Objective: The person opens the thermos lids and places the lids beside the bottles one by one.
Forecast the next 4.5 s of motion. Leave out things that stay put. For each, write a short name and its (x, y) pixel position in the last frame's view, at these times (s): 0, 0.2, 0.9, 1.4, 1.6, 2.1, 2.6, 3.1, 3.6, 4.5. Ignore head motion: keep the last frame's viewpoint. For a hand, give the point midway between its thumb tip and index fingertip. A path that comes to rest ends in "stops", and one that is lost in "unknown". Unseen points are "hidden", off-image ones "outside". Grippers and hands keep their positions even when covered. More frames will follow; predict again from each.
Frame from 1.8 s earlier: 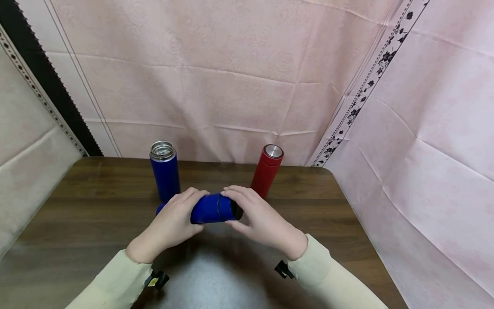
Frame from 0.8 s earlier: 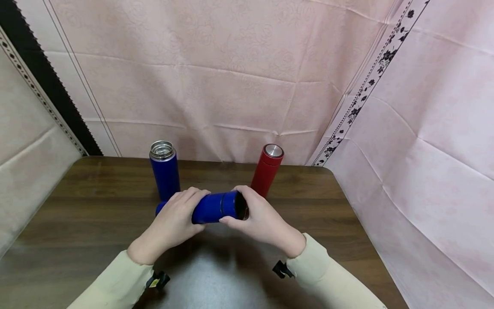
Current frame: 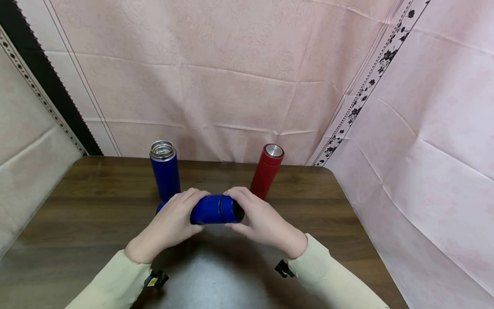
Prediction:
slim blue thermos: (194, 209) (194, 211) (195, 210) (196, 209) (196, 210) (197, 211) (195, 209) (195, 207) (195, 204) (192, 199)
blue thermos lid: (230, 209) (229, 212) (235, 208) (236, 209) (236, 210) (237, 212) (239, 210) (237, 212) (241, 209) (246, 207)
left hand: (206, 211) (207, 212) (208, 211) (209, 211) (208, 211) (210, 212) (208, 209) (207, 208) (206, 205) (198, 198)
right hand: (223, 211) (224, 212) (225, 206) (226, 207) (226, 209) (228, 210) (228, 206) (228, 215) (230, 212) (238, 208)

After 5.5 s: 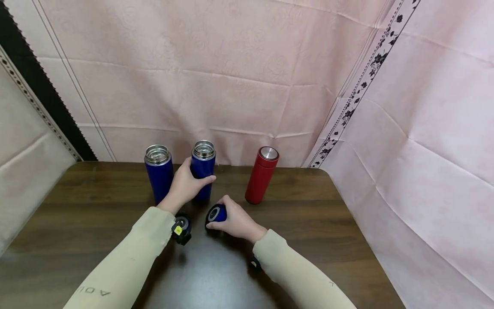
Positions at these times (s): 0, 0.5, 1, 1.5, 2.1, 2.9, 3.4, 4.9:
left hand: (204, 166) (203, 169) (201, 169) (202, 169) (202, 169) (198, 179) (210, 188) (256, 176)
right hand: (211, 215) (211, 216) (213, 220) (214, 222) (214, 221) (244, 195) (259, 180) (276, 155)

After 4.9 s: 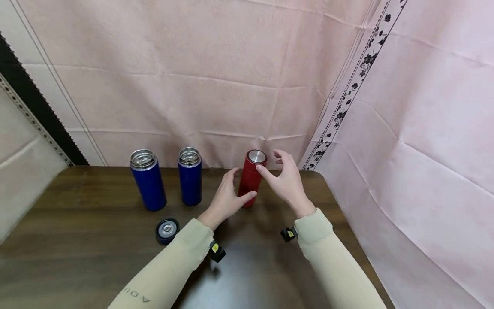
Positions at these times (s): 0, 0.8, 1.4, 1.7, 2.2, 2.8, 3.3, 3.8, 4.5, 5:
red thermos: (250, 183) (252, 188) (247, 194) (236, 199) (225, 207) (212, 211) (216, 214) (217, 215) stops
red thermos lid: (256, 160) (259, 166) (255, 177) (253, 178) (249, 186) (249, 192) (250, 194) (250, 195) (247, 198) (244, 200)
left hand: (245, 180) (250, 183) (250, 192) (242, 196) (230, 203) (227, 206) (230, 211) (231, 213) (230, 218) (227, 217)
right hand: (264, 158) (254, 166) (251, 177) (248, 178) (241, 182) (237, 186) (238, 190) (238, 191) (233, 195) (229, 196)

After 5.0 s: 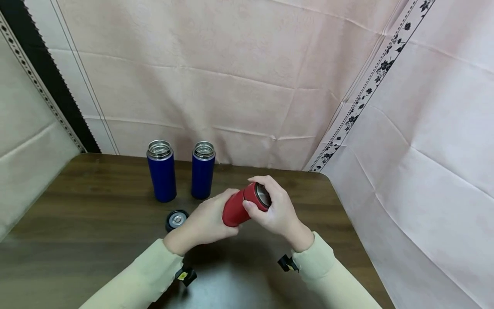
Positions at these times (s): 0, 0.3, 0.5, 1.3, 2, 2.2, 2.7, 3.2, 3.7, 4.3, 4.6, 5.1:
red thermos: (229, 213) (217, 206) (213, 204) stops
left hand: (240, 211) (232, 203) (231, 202) (228, 202) (227, 204) (227, 202) (227, 202) (229, 204) (227, 204) stops

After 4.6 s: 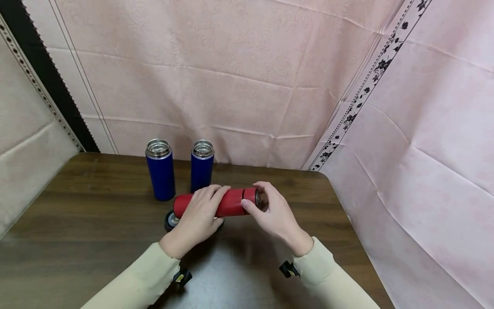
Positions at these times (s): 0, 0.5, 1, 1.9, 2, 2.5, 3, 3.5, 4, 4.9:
right hand: (246, 194) (245, 198) (244, 200) (242, 202) (243, 203) (246, 194) (242, 202) (244, 198) (241, 206) (241, 209)

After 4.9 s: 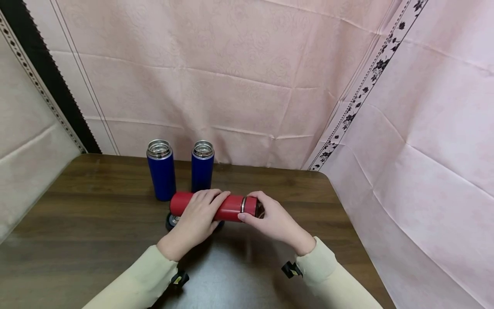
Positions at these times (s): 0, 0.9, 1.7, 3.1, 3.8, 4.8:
red thermos: (209, 206) (210, 205) (206, 205) (228, 184) (233, 174) (234, 174)
red thermos lid: (252, 209) (254, 211) (251, 209) (263, 202) (257, 205) (256, 203)
left hand: (223, 207) (225, 208) (220, 207) (233, 183) (234, 169) (234, 169)
right hand: (241, 208) (241, 214) (241, 210) (256, 202) (253, 203) (252, 203)

